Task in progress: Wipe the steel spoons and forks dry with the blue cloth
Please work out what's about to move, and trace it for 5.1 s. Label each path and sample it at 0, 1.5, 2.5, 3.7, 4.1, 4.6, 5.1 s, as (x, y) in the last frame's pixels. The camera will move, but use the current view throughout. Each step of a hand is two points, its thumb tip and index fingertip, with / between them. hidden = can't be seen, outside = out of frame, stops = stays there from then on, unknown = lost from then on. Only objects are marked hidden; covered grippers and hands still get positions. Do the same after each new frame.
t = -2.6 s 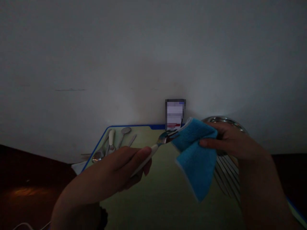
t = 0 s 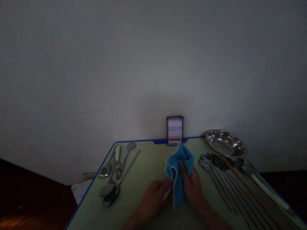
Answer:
steel fork with white handle: (168, 190) (164, 174) (162, 167) (167, 176) (163, 169) (170, 172) (170, 170)
blue cloth: (178, 172) (177, 166) (178, 164) (177, 164) (177, 164) (177, 163) (179, 163)
left hand: (173, 176)/(171, 197) (165, 176)/(166, 172) (158, 169)/(156, 180) (169, 182)/(170, 175) (165, 174)/(165, 171) (170, 181)/(167, 188) (168, 179)/(167, 185)
right hand: (179, 162)/(179, 170) (180, 157)/(178, 163) (189, 152)/(177, 154) (181, 156)/(178, 160) (184, 153)/(176, 156) (182, 156)/(178, 160) (182, 154)/(178, 157)

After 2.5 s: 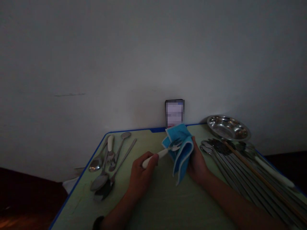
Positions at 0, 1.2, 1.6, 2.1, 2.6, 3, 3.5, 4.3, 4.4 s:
steel fork with white handle: (162, 153) (168, 163) (163, 156) (170, 159) (171, 156) (172, 164) (175, 172) (172, 170) (171, 167)
left hand: (158, 155)/(155, 168) (171, 169)/(171, 162) (165, 161)/(166, 158) (171, 168)/(168, 176) (169, 165)/(168, 172) (172, 178)/(166, 187) (176, 189)/(172, 194) (175, 184)/(173, 190) (173, 178)/(171, 185)
right hand: (191, 136)/(178, 140) (183, 141)/(179, 146) (186, 138)/(176, 142) (183, 141)/(179, 146) (183, 139)/(179, 142) (179, 145)/(178, 144) (182, 141)/(178, 148) (180, 143)/(175, 147) (180, 143)/(175, 145)

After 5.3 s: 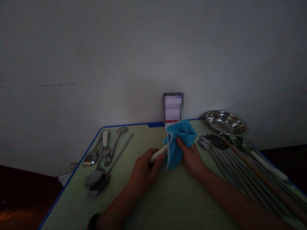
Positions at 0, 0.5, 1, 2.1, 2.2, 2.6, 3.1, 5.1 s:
steel fork with white handle: (164, 149) (158, 141) (161, 147) (159, 143) (160, 144) (162, 145) (165, 153) (163, 159)
blue cloth: (178, 141) (178, 141) (179, 139) (176, 147) (176, 147) (177, 150) stops
left hand: (162, 155)/(162, 155) (155, 149)/(156, 156) (162, 157)/(159, 166) (159, 157)/(162, 156) (160, 156)/(162, 158) (161, 156)/(162, 160) (165, 160)/(165, 168) (167, 165)/(164, 175)
right hand: (179, 139)/(175, 135) (183, 134)/(179, 132) (176, 143)/(176, 133) (184, 134)/(174, 136) (184, 134)/(174, 135) (183, 136)/(174, 137) (189, 132)/(172, 140) (177, 140)/(172, 140)

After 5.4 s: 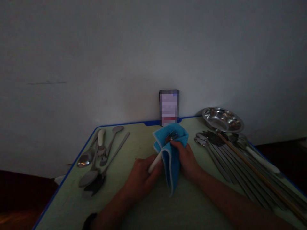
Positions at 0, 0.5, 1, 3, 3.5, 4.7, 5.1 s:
steel fork with white handle: (160, 156) (161, 156) (160, 157) (163, 152) (160, 150) (133, 135) (140, 136)
blue cloth: (171, 150) (173, 149) (172, 151) hidden (175, 153) (165, 165) (159, 168)
left hand: (163, 163)/(160, 173) (163, 164)/(159, 175) (162, 165)/(158, 175) (158, 162)/(154, 175) (156, 159)/(152, 172) (146, 143)/(144, 149) (146, 144)/(147, 148)

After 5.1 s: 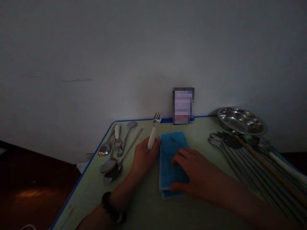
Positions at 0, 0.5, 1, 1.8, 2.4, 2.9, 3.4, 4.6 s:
steel fork with white handle: (154, 131) (150, 129) (157, 132) (158, 130) (169, 147) (174, 149) (177, 168) (183, 154)
blue cloth: (173, 163) (170, 166) (170, 171) (168, 168) (197, 163) (193, 159) (190, 154) (181, 139)
left hand: (160, 139)/(160, 143) (155, 137)/(156, 139) (159, 142)/(159, 141) (159, 142)/(158, 141) (168, 155)/(167, 165) (173, 162)/(171, 171) (182, 176)/(176, 185) (188, 160)/(181, 176)
right hand: (172, 185)/(175, 168) (171, 194)/(169, 194) (171, 204)/(167, 192) (181, 168)/(182, 152) (202, 146)/(198, 143) unknown

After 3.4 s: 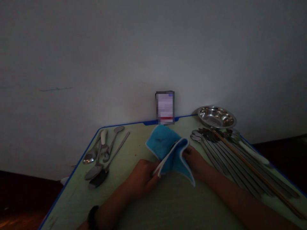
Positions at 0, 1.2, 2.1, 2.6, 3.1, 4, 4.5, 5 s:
steel fork with white handle: (160, 165) (165, 152) (161, 152) (162, 151) (158, 153) stops
blue cloth: (170, 151) (164, 138) (161, 138) (163, 138) (161, 138) (158, 138) stops
left hand: (164, 171)/(159, 181) (168, 156)/(164, 172) (164, 156)/(160, 173) (164, 156)/(160, 172) (162, 155)/(159, 170) (163, 158)/(159, 170) stops
right hand: (175, 152)/(171, 150) (168, 130)/(164, 128) (168, 130)/(163, 131) (169, 128)/(161, 130) unknown

